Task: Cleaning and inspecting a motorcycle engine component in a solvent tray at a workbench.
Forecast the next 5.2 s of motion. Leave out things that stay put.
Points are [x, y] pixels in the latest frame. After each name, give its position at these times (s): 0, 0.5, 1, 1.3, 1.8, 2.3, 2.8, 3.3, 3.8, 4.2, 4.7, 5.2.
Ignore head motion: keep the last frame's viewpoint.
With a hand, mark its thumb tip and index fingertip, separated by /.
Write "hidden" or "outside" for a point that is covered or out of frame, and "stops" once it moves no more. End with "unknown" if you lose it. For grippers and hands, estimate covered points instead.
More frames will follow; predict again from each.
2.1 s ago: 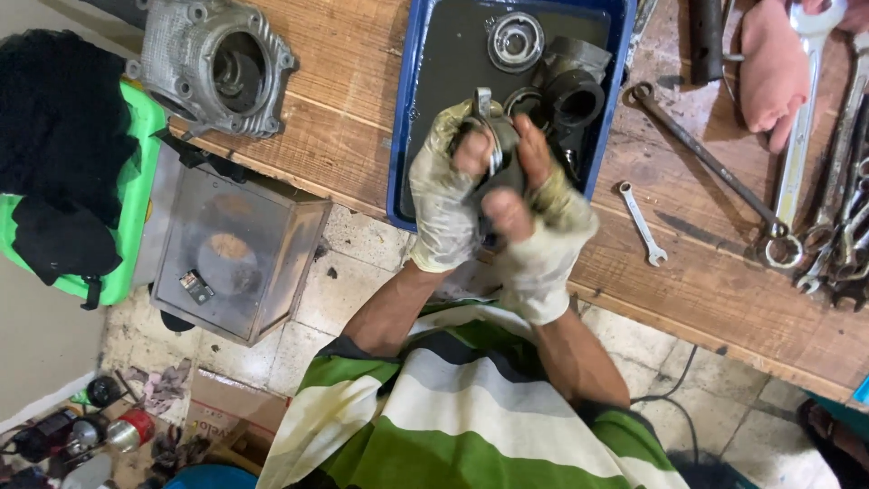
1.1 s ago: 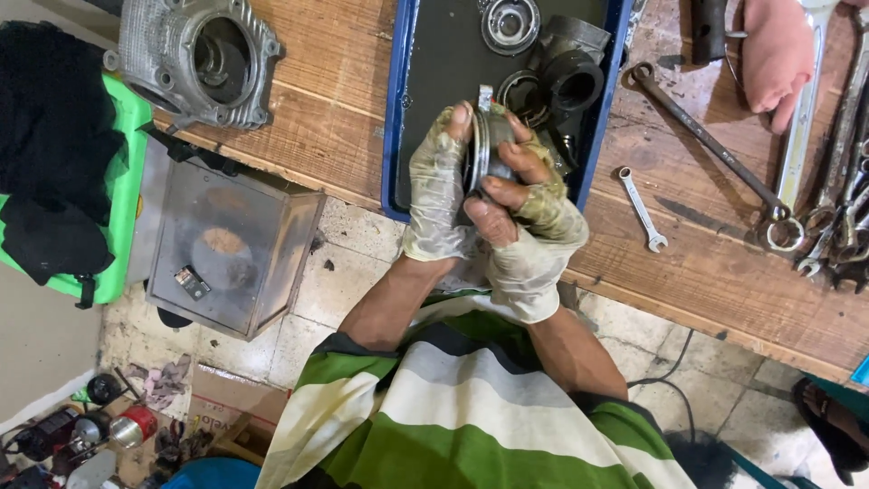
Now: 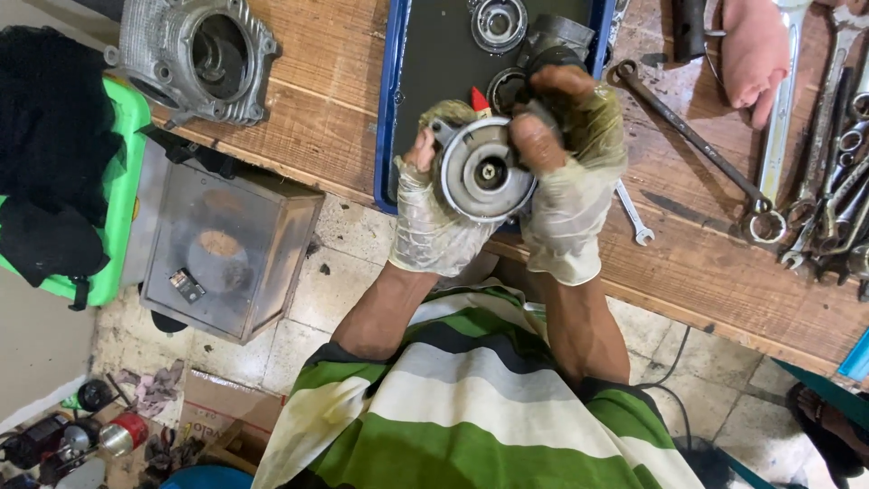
round grey metal engine cover: [486, 170] [483, 167] [481, 175] [478, 175] [471, 155] [482, 151] [484, 163] [475, 157] [484, 159] [489, 161] [497, 173] [503, 180]
dark piece of sandpaper: [540, 114] [511, 123] [521, 141] [525, 150] [530, 161] [483, 211] [510, 194] [525, 199] [481, 213] [486, 214] [502, 206] [511, 207]
left hand: [426, 129]/[490, 115] [472, 128]/[494, 104] [459, 138]/[480, 122] [459, 125]/[491, 123] [429, 152]/[445, 108] [458, 124]/[485, 117] [470, 129]/[483, 106] [452, 124]/[477, 114] [460, 155]/[475, 128] [470, 153]/[491, 125] [493, 145]/[505, 120] [494, 154]/[521, 141]
right hand: [528, 117]/[550, 86] [501, 129]/[506, 104] [479, 211]/[472, 159] [473, 201]/[475, 158] [519, 131]/[541, 114] [484, 174]/[501, 166] [530, 145]/[540, 143] [565, 177]/[572, 177] [480, 180]/[512, 184] [486, 171]/[508, 185] [500, 149]/[519, 167] [511, 156]/[533, 168]

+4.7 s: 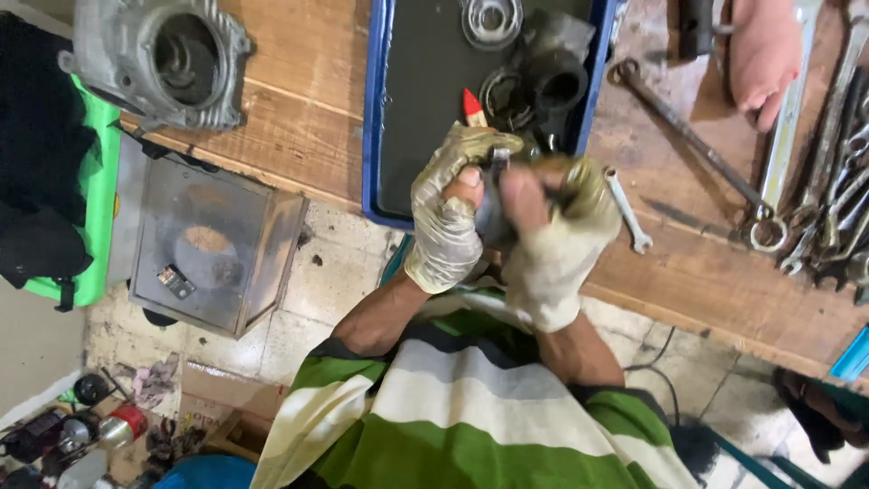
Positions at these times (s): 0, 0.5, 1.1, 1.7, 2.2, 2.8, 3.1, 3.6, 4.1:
round grey metal engine cover: [492, 187] [497, 195] [519, 187] [506, 161] [496, 165] [493, 142] [504, 155] [514, 138] [506, 166]
dark piece of sandpaper: [497, 225] [506, 223] [510, 233] [490, 230] [481, 234] [482, 207] [489, 217] [500, 213] [560, 193]
left hand: [487, 159]/[500, 129] [488, 168]/[516, 152] [495, 165]/[530, 142] [494, 149]/[510, 124] [471, 159]/[503, 138] [479, 120]/[505, 115] [486, 132]/[509, 125] [493, 132]/[503, 110] [471, 139]/[485, 113]
right hand: [494, 166]/[514, 182] [507, 170]/[529, 180] [527, 188]/[543, 205] [499, 183]/[523, 198] [494, 189]/[521, 198] [503, 186]/[531, 178] [491, 172]/[516, 176] [499, 167]/[531, 172] [577, 164]/[590, 160]

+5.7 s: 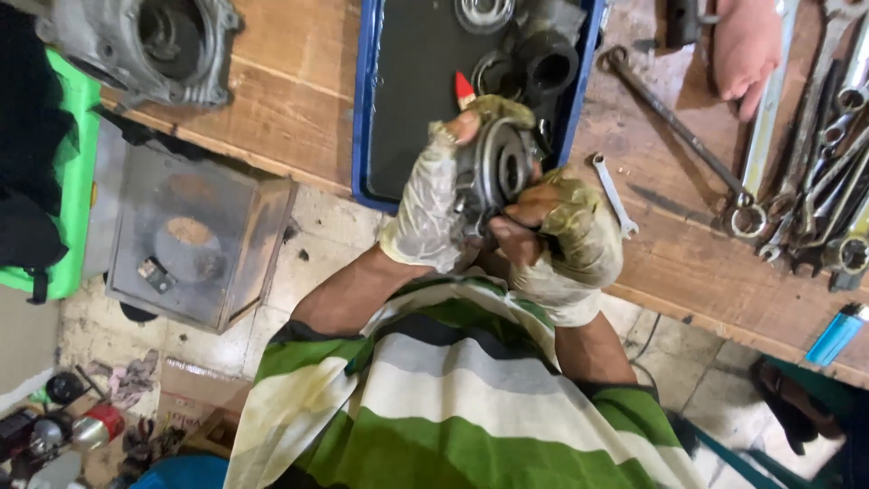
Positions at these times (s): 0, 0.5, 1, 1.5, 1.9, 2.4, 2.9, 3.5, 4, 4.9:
round grey metal engine cover: [494, 174] [493, 151] [468, 145] [491, 146] [488, 153] [480, 160] [495, 144] [495, 162] [486, 168] [487, 144]
dark piece of sandpaper: [523, 224] [553, 215] [531, 208] [530, 211] [528, 216] [530, 227] [553, 173] [546, 212] [543, 217] [555, 190]
left hand: [466, 113]/[513, 135] [468, 117]/[518, 102] [423, 86]/[509, 104] [478, 115]/[529, 122] [473, 114]/[513, 107] [453, 112]/[512, 134] [509, 164]/[503, 100] [460, 128]/[493, 135] [462, 125]/[485, 111] [474, 133]/[476, 98]
right hand: [491, 212]/[512, 207] [520, 195]/[526, 204] [492, 185]/[511, 186] [477, 192]/[493, 190] [473, 189]/[491, 184] [489, 195]/[509, 208] [518, 162]/[539, 178] [496, 190]/[518, 180] [485, 202]/[503, 185] [499, 161]/[537, 147]

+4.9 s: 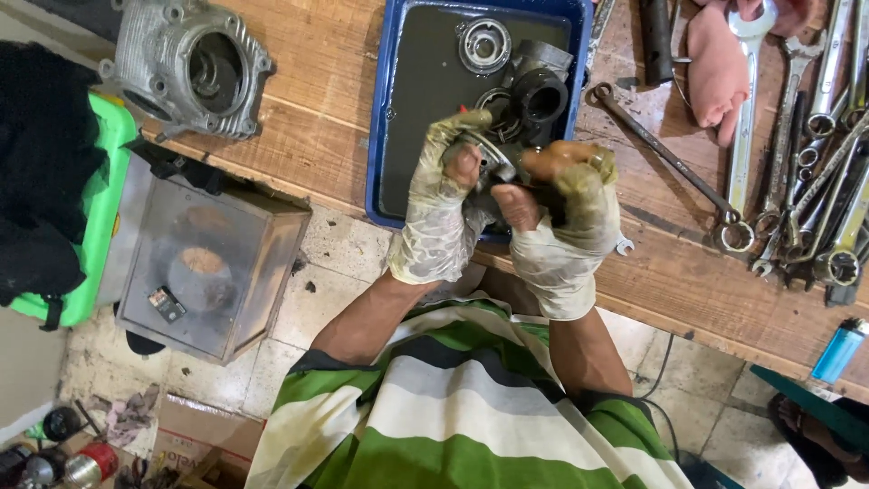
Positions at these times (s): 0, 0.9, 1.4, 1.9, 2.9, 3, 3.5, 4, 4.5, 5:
round grey metal engine cover: [486, 170] [496, 176] [480, 187] [484, 193] [410, 137] [423, 140] [461, 171] [465, 175] [473, 189] [471, 182]
dark piece of sandpaper: [546, 198] [565, 195] [529, 228] [553, 189] [529, 132] [526, 126] [498, 147] [512, 158] [523, 159] [551, 174]
left hand: [474, 160]/[476, 130] [500, 155]/[498, 136] [472, 135]/[480, 117] [476, 140]/[492, 140] [379, 100]/[420, 88] [395, 106]/[419, 92] [445, 119]/[452, 108] [459, 126]/[473, 119] [456, 135]/[468, 130] [462, 132]/[476, 126]
right hand: [496, 174]/[528, 162] [509, 163]/[527, 174] [556, 157]/[538, 171] [493, 171]/[511, 168] [488, 137]/[475, 123] [486, 137]/[497, 112] [456, 127]/[471, 122] [466, 139]/[488, 125] [471, 144]/[499, 127] [497, 166]/[526, 147]

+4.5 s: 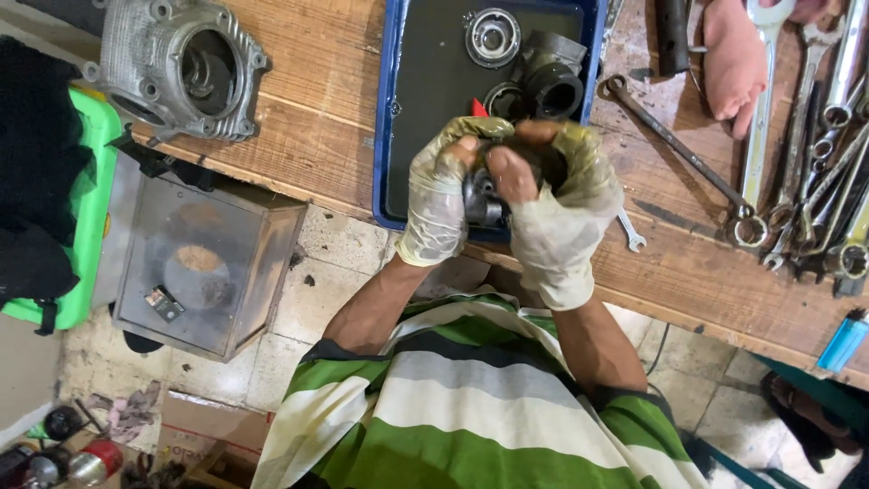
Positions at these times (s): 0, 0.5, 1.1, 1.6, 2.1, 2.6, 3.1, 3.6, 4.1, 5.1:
round grey metal engine cover: [482, 187] [482, 183] [479, 192] [467, 189] [488, 185] [495, 199] [497, 198] [492, 155] [490, 156] [472, 159]
dark piece of sandpaper: [543, 166] [571, 179] [536, 183] [561, 145] [554, 175] [551, 175] [540, 165] [537, 171] [528, 206] [504, 212]
left hand: [464, 132]/[476, 125] [473, 132]/[486, 124] [466, 134]/[480, 127] [470, 154]/[466, 164] [532, 212]/[509, 127] [528, 227]/[519, 149] [536, 231]/[529, 141] [469, 168]/[467, 103] [469, 139]/[489, 113] [446, 138]/[455, 129]
right hand: [487, 151]/[517, 131] [514, 173]/[543, 149] [484, 170]/[497, 160] [542, 156]/[560, 121] [518, 153]/[526, 153] [519, 170]/[521, 160] [525, 163]/[525, 157] [533, 175]/[540, 162] [499, 198]/[508, 193] [481, 202]/[504, 198]

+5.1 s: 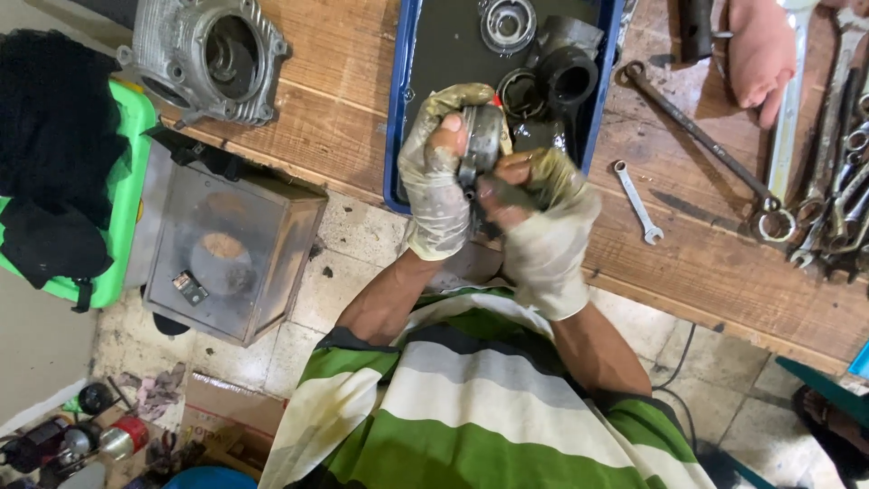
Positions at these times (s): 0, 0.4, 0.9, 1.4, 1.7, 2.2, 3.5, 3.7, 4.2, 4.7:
round grey metal engine cover: [479, 144] [488, 149] [497, 175] [498, 180] [483, 188] [494, 194] [493, 196] [491, 188] [484, 175] [483, 154]
dark piece of sandpaper: [508, 194] [518, 182] [546, 145] [550, 157] [513, 196] [531, 195] [506, 153] [508, 157] [510, 142] [533, 140]
left hand: [454, 122]/[463, 114] [468, 127]/[487, 106] [478, 134]/[491, 118] [491, 154]/[503, 142] [481, 136]/[499, 127] [488, 149]/[498, 137] [483, 134]/[499, 157] [471, 128]/[490, 148] [467, 131]/[481, 106] [457, 108]/[492, 106]
right hand: [485, 184]/[508, 179] [494, 174]/[513, 176] [511, 145]/[525, 148] [505, 144]/[526, 151] [494, 194]/[500, 170] [503, 170]/[510, 161] [524, 181]/[515, 174] [485, 205]/[501, 179] [484, 207]/[500, 171] [516, 188]/[515, 192]

